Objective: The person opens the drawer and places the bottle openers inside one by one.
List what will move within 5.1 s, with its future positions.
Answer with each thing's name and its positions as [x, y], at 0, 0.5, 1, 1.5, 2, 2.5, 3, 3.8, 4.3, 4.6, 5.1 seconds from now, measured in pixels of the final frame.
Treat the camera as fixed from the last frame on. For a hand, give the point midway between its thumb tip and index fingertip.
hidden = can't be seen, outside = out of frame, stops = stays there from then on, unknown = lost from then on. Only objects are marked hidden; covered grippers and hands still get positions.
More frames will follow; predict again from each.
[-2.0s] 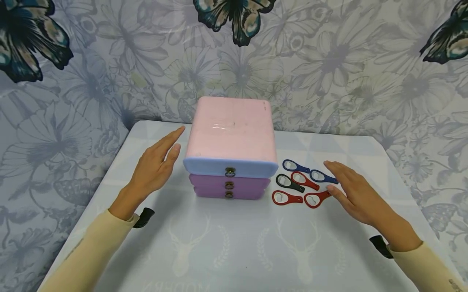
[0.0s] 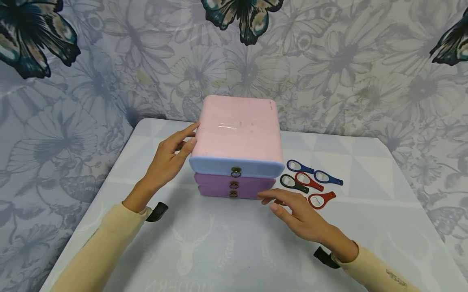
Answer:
light blue plastic drawer: [236, 167] [236, 167] [236, 167] [236, 167] [237, 166] [237, 170] [236, 174] [234, 184] [234, 189] [234, 191] [233, 194]
right hand: [264, 203] [244, 195] [239, 187] [232, 184] [231, 186] [227, 188] [227, 198] [225, 220] [224, 231] [224, 238] [223, 246]

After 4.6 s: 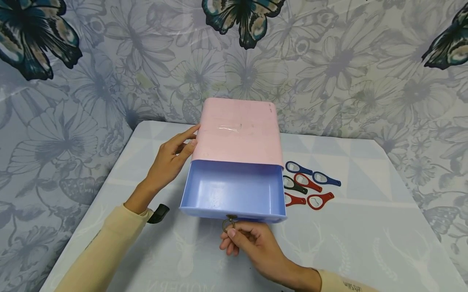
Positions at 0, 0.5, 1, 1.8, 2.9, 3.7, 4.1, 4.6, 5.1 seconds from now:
right hand: [225, 237] [224, 246] [224, 251] [233, 256] [288, 224] [319, 205] [325, 200] stops

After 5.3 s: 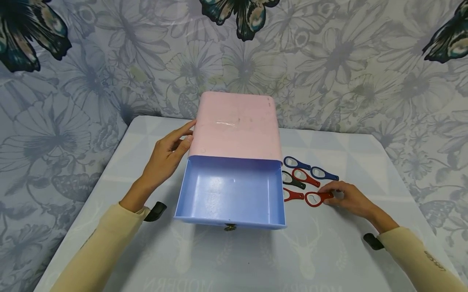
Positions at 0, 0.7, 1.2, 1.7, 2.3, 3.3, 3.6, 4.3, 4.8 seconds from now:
red bottle opener: [317, 198] [317, 199] [315, 193] [308, 185] [301, 180] [252, 185] [237, 187] [212, 193] [212, 193]
right hand: [323, 199] [323, 200] [320, 196] [314, 188] [308, 183] [261, 189] [244, 190] [217, 195] [215, 194]

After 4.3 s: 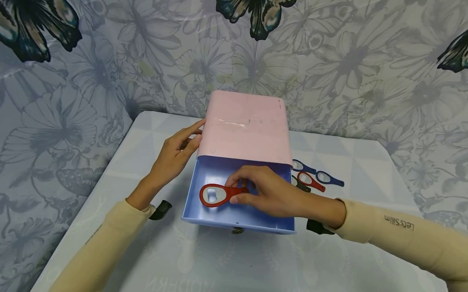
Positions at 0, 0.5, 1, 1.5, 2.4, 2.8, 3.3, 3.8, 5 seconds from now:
right hand: [227, 197] [225, 196] [225, 195] [240, 200] [287, 171] [299, 162] [308, 151] [317, 153] [332, 174]

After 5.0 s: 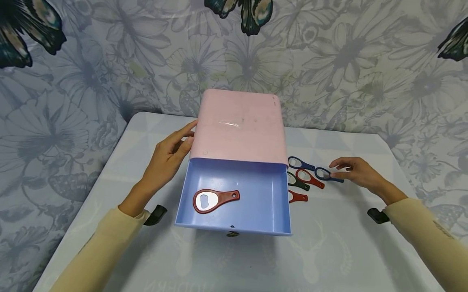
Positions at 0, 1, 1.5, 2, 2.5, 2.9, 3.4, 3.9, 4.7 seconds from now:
blue bottle opener: [328, 175] [327, 175] [327, 176] [330, 169] [323, 162] [314, 158] [307, 156] [298, 154] [273, 178]
right hand: [330, 171] [330, 178] [331, 178] [333, 171] [326, 164] [318, 160] [311, 157] [304, 157] [279, 179]

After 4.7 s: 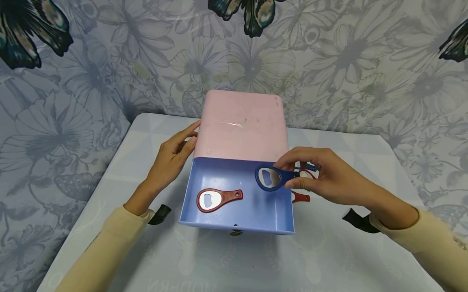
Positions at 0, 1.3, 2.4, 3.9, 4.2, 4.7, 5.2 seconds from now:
blue bottle opener: [276, 177] [254, 181] stops
right hand: [282, 179] [258, 183] [263, 202] [235, 250] [234, 247] stops

